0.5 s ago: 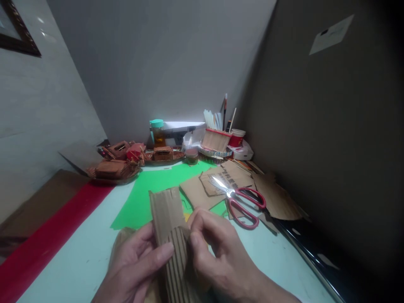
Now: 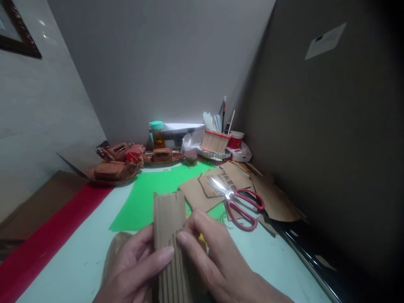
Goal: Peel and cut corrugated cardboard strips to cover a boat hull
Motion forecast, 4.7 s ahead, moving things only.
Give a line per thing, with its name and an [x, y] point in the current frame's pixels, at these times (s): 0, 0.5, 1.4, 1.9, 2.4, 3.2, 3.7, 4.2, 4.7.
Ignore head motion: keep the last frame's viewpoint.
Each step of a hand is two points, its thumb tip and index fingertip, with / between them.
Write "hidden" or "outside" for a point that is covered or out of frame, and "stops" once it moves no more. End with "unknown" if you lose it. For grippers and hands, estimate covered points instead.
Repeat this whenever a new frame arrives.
corrugated cardboard strip: [172, 247] [174, 247] [174, 245] [172, 244] [170, 245] [170, 245] [157, 239] [171, 246] [182, 251]
left hand: [175, 240]/[174, 215] [174, 240]/[177, 216] [171, 231]/[176, 208] [168, 230]/[171, 206] [167, 236]/[160, 208] [167, 226]/[165, 206] [151, 215]/[153, 201] [164, 223]/[164, 206] [178, 239]/[181, 234]
right hand: [183, 233]/[192, 247] [191, 228]/[197, 246] [194, 217]/[202, 233] [186, 226]/[197, 233] [185, 234]/[196, 247] [197, 226]/[208, 243] [198, 211]/[201, 220] [286, 287]/[282, 282] [189, 213]/[192, 197]

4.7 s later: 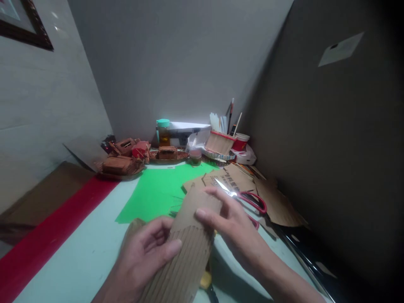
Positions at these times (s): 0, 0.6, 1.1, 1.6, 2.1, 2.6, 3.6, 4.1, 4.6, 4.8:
corrugated cardboard strip: [188, 246] [186, 242] [191, 236] [190, 237] [190, 239] [190, 240] [190, 244] [188, 249] [185, 252] [185, 252]
left hand: [186, 234]/[188, 230] [185, 236]/[175, 246] [181, 255]/[188, 270] [182, 259]/[193, 257] [183, 258]/[193, 260] [187, 259]/[188, 274] [188, 254]/[191, 270] [181, 255]/[186, 267] [178, 247]/[180, 258] [180, 244]/[180, 253]
right hand: [195, 210]/[198, 196] [202, 216]/[207, 217] [191, 244]/[204, 262] [195, 251]/[205, 263] [192, 249]/[200, 269] [198, 248]/[203, 270] [199, 248]/[211, 267] [198, 254]/[211, 267] [201, 252]/[212, 261] [201, 252]/[211, 261]

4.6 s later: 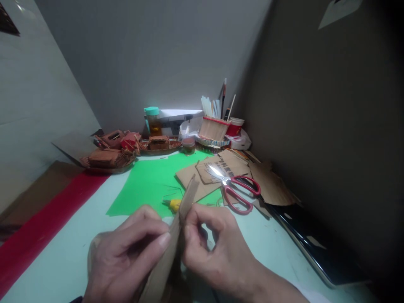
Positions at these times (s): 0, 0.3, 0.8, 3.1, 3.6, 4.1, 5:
corrugated cardboard strip: [173, 239] [172, 239] [172, 239] [137, 223] [72, 194] [76, 215] [173, 203]
brown cardboard boat hull: [96, 251] [96, 251] [96, 251] [96, 251] [132, 278] [144, 185] [133, 160]
left hand: [166, 235]/[168, 245] [168, 231]/[167, 240] [172, 231]/[174, 238] [111, 180]/[114, 180] [42, 175]/[34, 168] [44, 174]/[44, 170] [177, 163]/[172, 189]
right hand: [190, 238]/[200, 246] [189, 237]/[199, 246] [184, 245]/[195, 255] [179, 187]/[185, 204] [164, 248]/[170, 258] [159, 175]/[167, 180] [181, 154]/[187, 177]

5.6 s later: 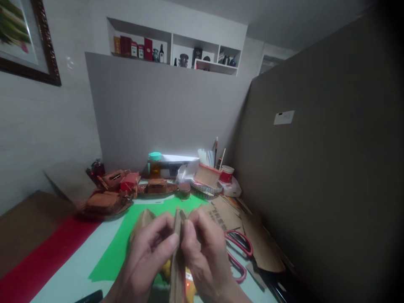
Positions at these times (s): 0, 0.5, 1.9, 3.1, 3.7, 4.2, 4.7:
corrugated cardboard strip: [178, 259] [179, 259] [167, 261] [166, 255] [164, 259] [164, 259] [171, 256]
peeled brown paper layer: hidden hidden [186, 238] [181, 219] [187, 235] [194, 230] [188, 214]
left hand: [180, 230]/[180, 245] [179, 226]/[182, 237] [167, 225]/[179, 214] [182, 223]/[183, 209] [171, 217]/[176, 210] [166, 215]/[169, 210] [170, 212]/[175, 202]
right hand: [186, 222]/[190, 245] [182, 221]/[189, 240] [191, 215]/[188, 236] [183, 227]/[186, 246] [188, 220]/[187, 242] [197, 217]/[191, 240] [182, 221]/[194, 241]

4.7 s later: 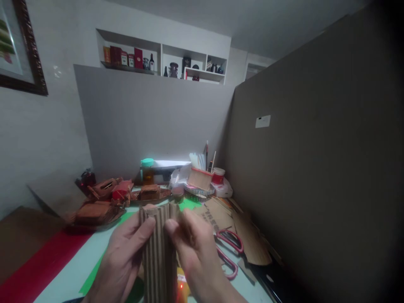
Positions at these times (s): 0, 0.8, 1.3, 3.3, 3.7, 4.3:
corrugated cardboard strip: [159, 255] [153, 256] [153, 259] [73, 259] outside [132, 279]
peeled brown paper layer: [176, 215] [180, 224] [182, 222] hidden hidden hidden
left hand: [158, 214]/[164, 205] [160, 218]/[162, 203] [158, 213]/[163, 206] [107, 191]/[109, 182] [152, 243]/[164, 228] [158, 233]/[160, 244]
right hand: [170, 222]/[182, 240] [176, 225]/[172, 242] [181, 221]/[178, 237] unknown

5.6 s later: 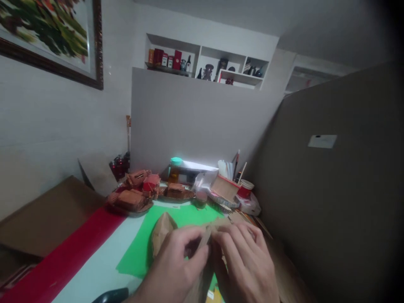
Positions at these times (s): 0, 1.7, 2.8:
corrugated cardboard strip: [205, 268] [208, 274] [207, 282]
left hand: [225, 249]/[225, 250] [215, 240]/[215, 229] [217, 248]/[213, 244]
right hand: [220, 240]/[213, 247] [241, 237]/[234, 237] [230, 241]/[221, 243]

